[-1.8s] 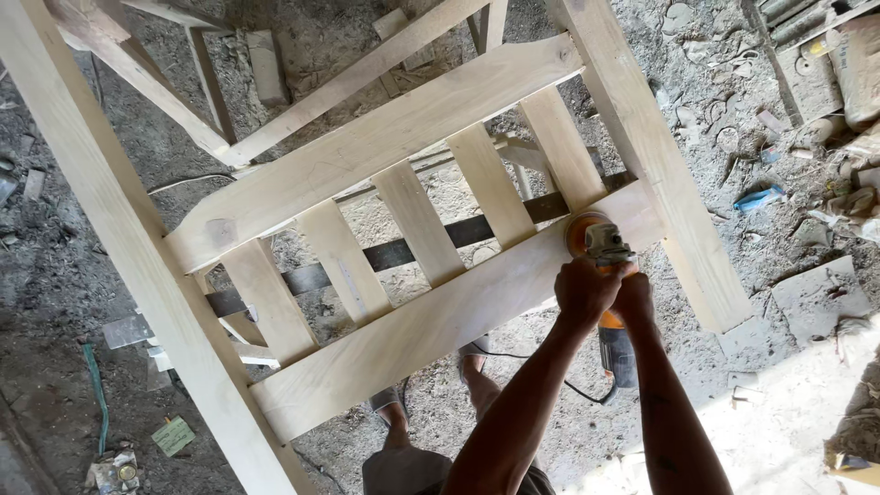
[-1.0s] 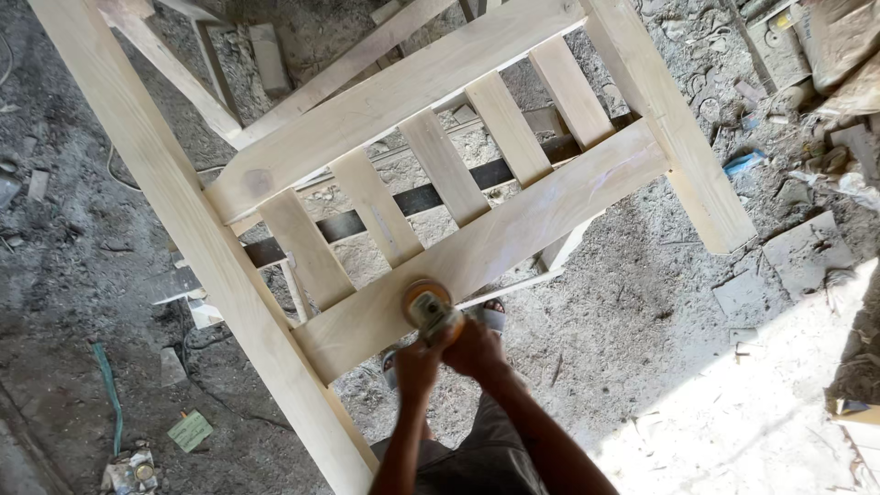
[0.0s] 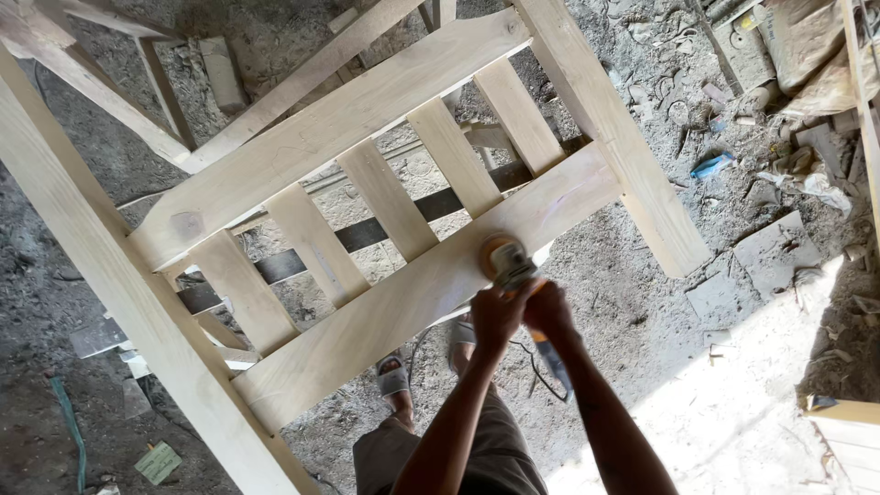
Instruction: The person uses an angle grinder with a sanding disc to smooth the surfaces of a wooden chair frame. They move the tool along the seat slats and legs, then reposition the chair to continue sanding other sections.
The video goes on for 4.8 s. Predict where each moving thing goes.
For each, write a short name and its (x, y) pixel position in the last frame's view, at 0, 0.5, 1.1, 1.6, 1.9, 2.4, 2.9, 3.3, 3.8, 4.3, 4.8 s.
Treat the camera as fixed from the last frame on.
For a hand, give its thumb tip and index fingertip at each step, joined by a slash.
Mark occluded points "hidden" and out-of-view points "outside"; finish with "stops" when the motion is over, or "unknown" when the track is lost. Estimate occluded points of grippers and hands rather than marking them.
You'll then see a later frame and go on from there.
orange angle grinder with sanding disc: (521, 283) (437, 335) (593, 232) (562, 225) (572, 205) (596, 223) (566, 216) (581, 204) (559, 228) (430, 294) (330, 354)
left hand: (531, 281)/(516, 290) (445, 340)/(431, 355) (618, 222)/(582, 245) (578, 219)/(550, 235) (591, 199)/(560, 215) (616, 218)/(580, 233) (583, 209)/(556, 233) (599, 196)/(576, 219) (576, 227)/(553, 245) (433, 297)/(428, 319) (329, 358)/(337, 372)
right hand: (521, 300)/(535, 295) (434, 348)/(454, 346) (585, 251)/(599, 251) (553, 241)/(570, 241) (566, 223)/(580, 225) (593, 240)/(603, 241) (561, 228)/(577, 231) (579, 223)/(591, 222) (554, 251)/(570, 249) (427, 311)/(448, 301) (321, 378)/(352, 355)

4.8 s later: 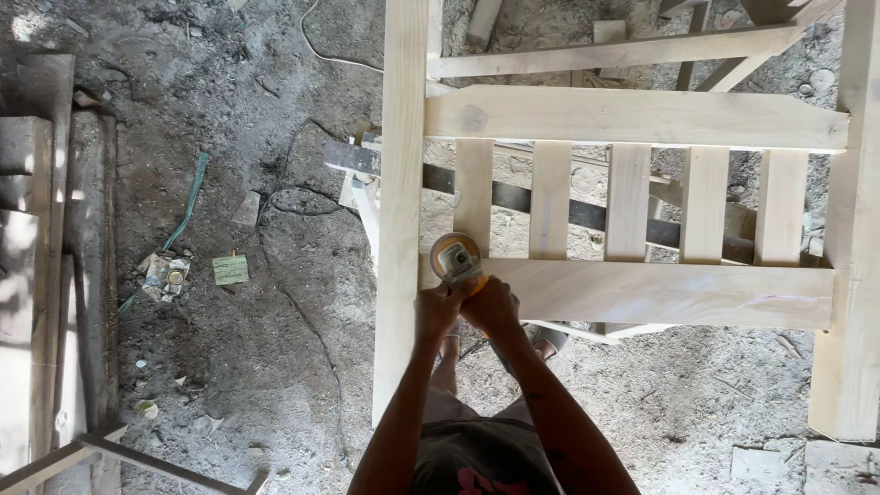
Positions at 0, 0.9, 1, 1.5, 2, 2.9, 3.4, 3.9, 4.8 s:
orange angle grinder with sanding disc: (467, 279) (731, 304) (735, 304) (557, 331) (625, 299) (700, 302) (573, 306) (748, 334) (805, 295)
left hand: (472, 283)/(459, 297) (695, 385)/(655, 380) (694, 394)/(656, 390) (634, 404)/(611, 402) (602, 308)/(584, 321) (722, 301)/(684, 304) (576, 311)/(553, 324) (776, 331)/(736, 338) (823, 293)/(769, 305)
right hand: (452, 293)/(479, 292) (705, 315)/(722, 322) (715, 313)/(726, 320) (540, 347)/(563, 336) (604, 313)/(631, 313) (672, 312)/(686, 322) (551, 322)/(585, 321) (719, 346)/(728, 357) (780, 305)/(790, 321)

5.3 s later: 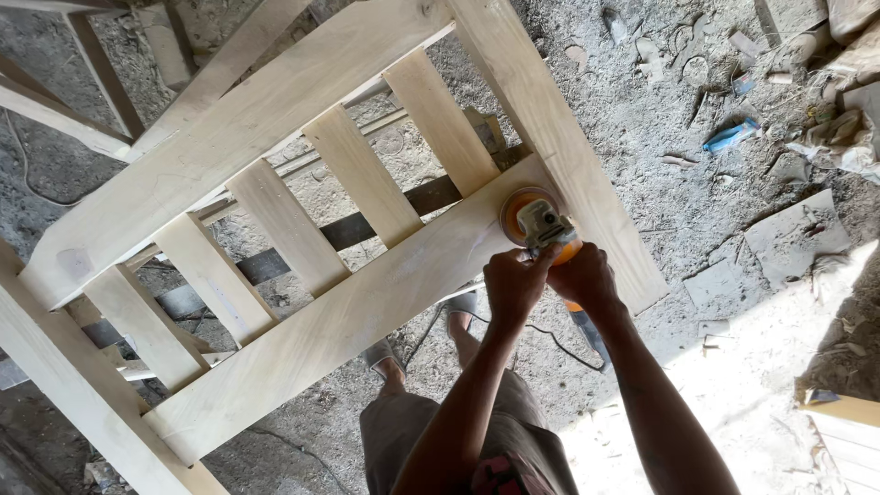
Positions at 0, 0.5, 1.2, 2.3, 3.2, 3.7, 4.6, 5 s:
orange angle grinder with sanding disc: (558, 246) (442, 313) (524, 282) (420, 332) (526, 283) (388, 358) (249, 405) (258, 410)
left hand: (556, 247)/(535, 265) (435, 327)/(430, 333) (521, 286)/(501, 294) (408, 349)/(403, 345) (522, 292)/(502, 297) (372, 375)/(372, 369) (233, 426)/(254, 424) (241, 430)/(262, 423)
right hand: (539, 265)/(563, 265) (430, 339)/(461, 321) (512, 297)/(535, 300) (408, 350)/(438, 338) (514, 294)/(537, 301) (380, 374)/(409, 362) (247, 437)/(282, 411) (252, 437)/(285, 407)

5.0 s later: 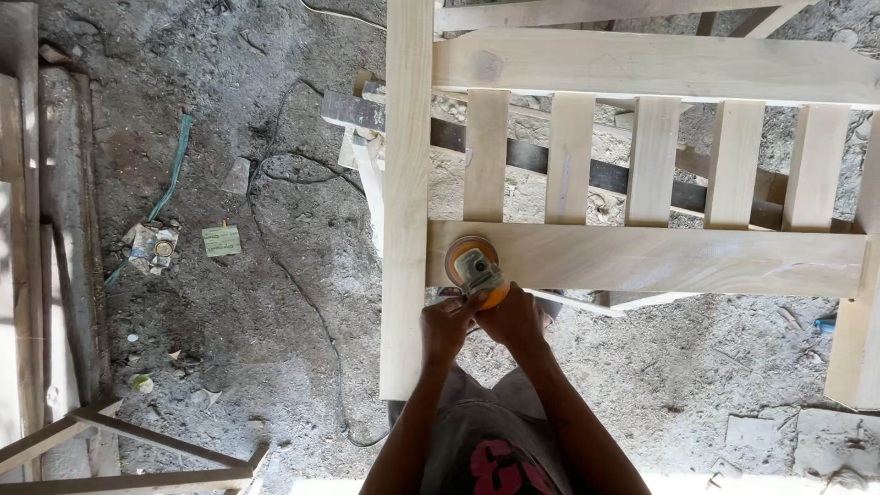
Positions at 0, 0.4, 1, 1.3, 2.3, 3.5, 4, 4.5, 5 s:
orange angle grinder with sanding disc: (488, 287) (497, 286) (502, 287) (489, 287) (550, 297) (653, 289) (606, 270) (735, 295) (766, 297)
left hand: (482, 294)/(477, 301) (493, 295)/(482, 313) (499, 297)/(488, 310) (484, 295)/(480, 300) (547, 303)/(531, 311) (666, 289)/(638, 291) (610, 273)/(585, 276) (752, 295)/(710, 298) (796, 295)/(750, 297)
right hand: (471, 307)/(502, 299) (477, 301)/(501, 300) (483, 306)/(515, 301) (474, 309)/(510, 301) (529, 312)/(555, 308) (627, 300)/(641, 310) (585, 284)/(606, 288) (707, 304)/(720, 313) (729, 299)/(736, 314)

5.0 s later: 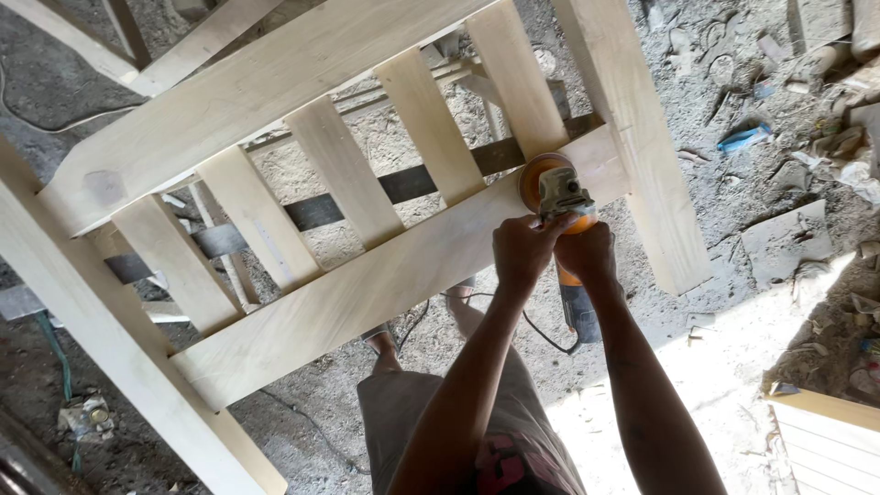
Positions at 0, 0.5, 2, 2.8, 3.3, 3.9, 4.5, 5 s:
orange angle grinder with sanding disc: (571, 217) (439, 309) (607, 180) (511, 238) (393, 268) (294, 119) (227, 167) (243, 169)
left hand: (575, 217)/(550, 229) (430, 325)/(419, 319) (612, 177)/(581, 195) (509, 247)/(494, 252) (381, 277)/(383, 284) (257, 114)/(271, 150) (181, 159)/(208, 182) (201, 167)/(228, 193)
right hand: (547, 231)/(567, 237) (420, 329)/(449, 311) (583, 199)/(607, 206) (498, 260)/(517, 251) (387, 291)/(410, 273) (311, 156)/(342, 154) (236, 186)/(270, 180) (253, 192)/(287, 188)

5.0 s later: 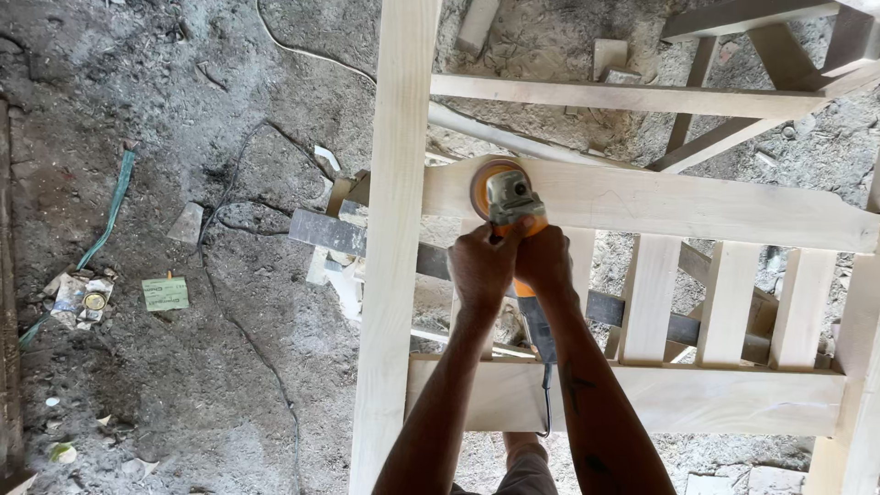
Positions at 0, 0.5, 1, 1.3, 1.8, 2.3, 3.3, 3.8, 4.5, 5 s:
orange angle grinder with sanding disc: (523, 224) (530, 225) (482, 223) (472, 223) (470, 211) (535, 188) (695, 194) (771, 214) (591, 199) (516, 183)
left hand: (530, 222)/(511, 241) (537, 221)/(513, 231) (487, 218)/(469, 238) (475, 224)/(459, 244) (473, 209)/(456, 234) (545, 179)/(519, 214) (733, 185)/(687, 213) (819, 207)/(758, 227) (611, 196)/(575, 221) (525, 178)/(500, 208)
right hand: (498, 237)/(519, 247) (501, 239)/(524, 246) (461, 234)/(483, 246) (451, 240)/(473, 249) (451, 228)/(473, 238) (510, 205)/(535, 215) (659, 210)/(676, 225) (727, 234)/(739, 240) (566, 215)/(588, 232) (498, 196)/(524, 211)

